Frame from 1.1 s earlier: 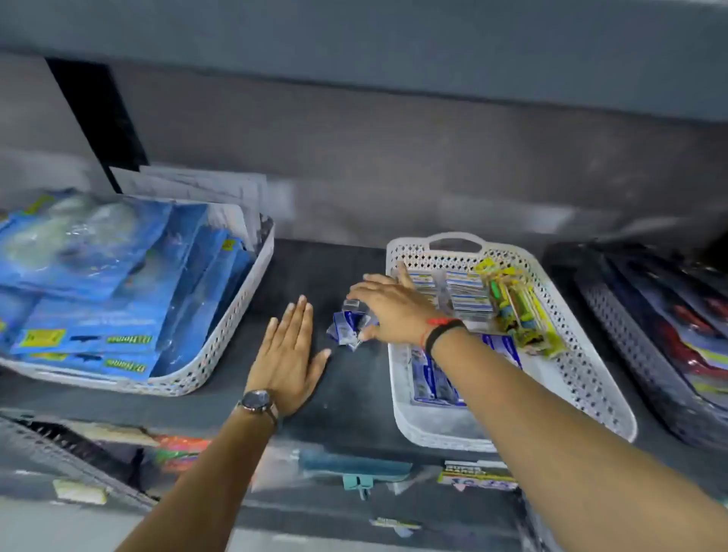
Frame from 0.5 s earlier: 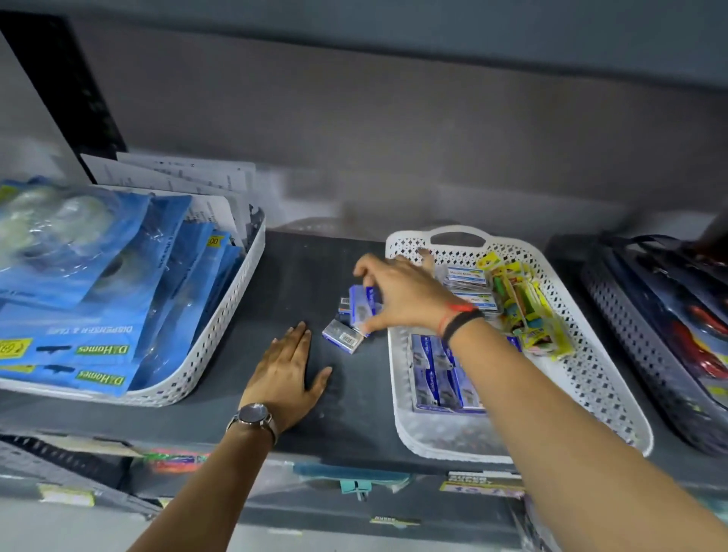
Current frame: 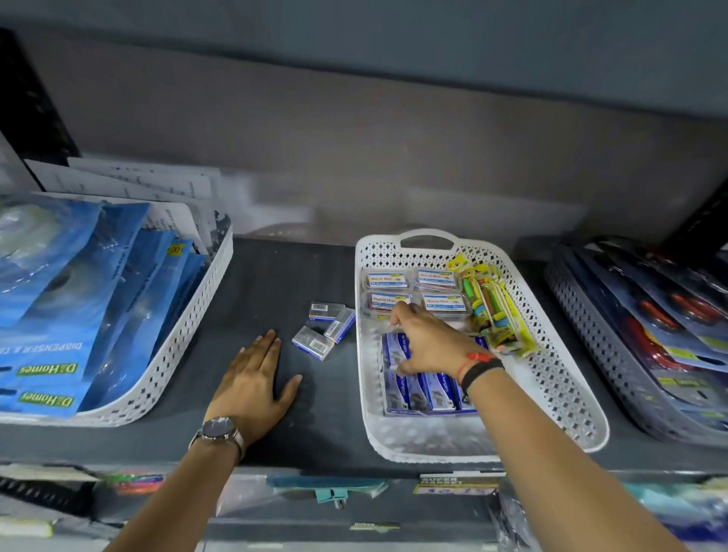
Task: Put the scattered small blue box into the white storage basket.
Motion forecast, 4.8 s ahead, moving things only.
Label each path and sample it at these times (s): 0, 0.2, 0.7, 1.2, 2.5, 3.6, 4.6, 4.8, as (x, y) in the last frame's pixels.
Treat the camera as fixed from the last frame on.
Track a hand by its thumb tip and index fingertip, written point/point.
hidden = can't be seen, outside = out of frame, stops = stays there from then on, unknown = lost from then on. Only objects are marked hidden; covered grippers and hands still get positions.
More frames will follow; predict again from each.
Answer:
small blue box: (313, 343) (313, 343) (311, 342) (305, 308) (416, 348) stops
small blue box: (340, 326) (340, 326) (340, 326) (340, 326) (340, 326) (379, 294) (440, 351) (440, 351)
right hand: (396, 372)/(390, 326) (388, 374)/(389, 323) (327, 336)/(316, 314) (314, 332)/(288, 292) (410, 365)/(408, 332) (376, 322)/(360, 279) (394, 311)/(389, 312) (330, 310)/(329, 295)

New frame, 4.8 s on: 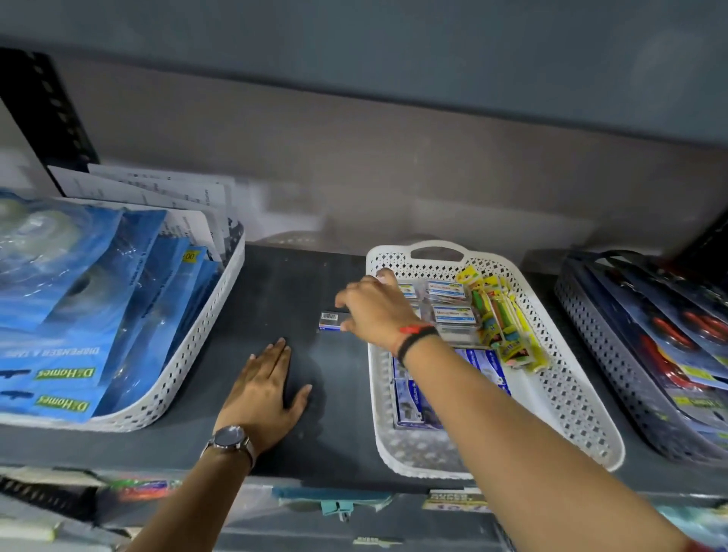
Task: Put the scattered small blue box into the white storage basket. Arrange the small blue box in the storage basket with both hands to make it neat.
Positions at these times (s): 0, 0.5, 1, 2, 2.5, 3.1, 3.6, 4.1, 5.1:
small blue box: (332, 322) (333, 286) (451, 325) (437, 393) (431, 398) stops
left hand: (311, 378)/(288, 334) (310, 379)/(288, 335) (307, 383)/(287, 341) (307, 385)/(287, 341) (307, 380)/(287, 342) (444, 419)/(439, 365) (438, 415)/(441, 369) (440, 429)/(431, 361) (436, 429)/(446, 314)
right hand: (340, 320)/(340, 305) (330, 291)/(321, 256) (436, 347)/(447, 306) (443, 379)/(455, 385) (444, 377)/(460, 383) (455, 400)/(448, 373) (447, 412)/(442, 377) (464, 417)/(453, 352) (481, 440)/(460, 328)

